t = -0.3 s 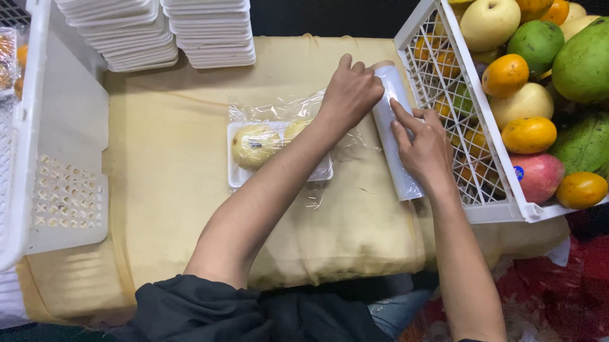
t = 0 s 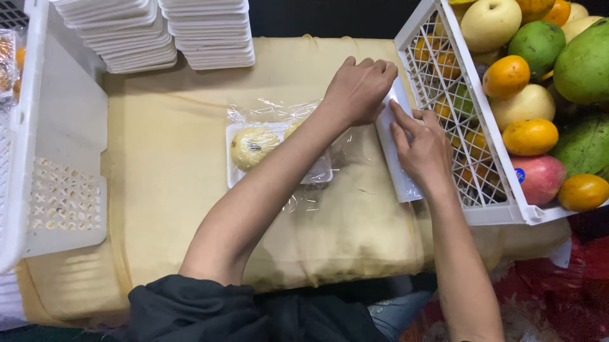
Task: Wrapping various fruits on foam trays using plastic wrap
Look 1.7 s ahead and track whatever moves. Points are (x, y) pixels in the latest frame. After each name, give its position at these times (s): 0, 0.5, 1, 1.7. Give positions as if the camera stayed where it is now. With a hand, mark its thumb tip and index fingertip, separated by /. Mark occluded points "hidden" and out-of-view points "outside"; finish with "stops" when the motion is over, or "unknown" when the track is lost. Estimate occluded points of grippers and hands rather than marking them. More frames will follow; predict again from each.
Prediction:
roll of plastic wrap: (397, 135) (395, 134) (397, 132) (424, 142)
left hand: (381, 102)/(386, 77) (376, 64)/(375, 69) (324, 55)/(337, 41) (356, 50)/(361, 42)
right hand: (394, 126)/(392, 103) (394, 125)/(391, 100) (401, 123)/(399, 100) (362, 120)/(375, 88)

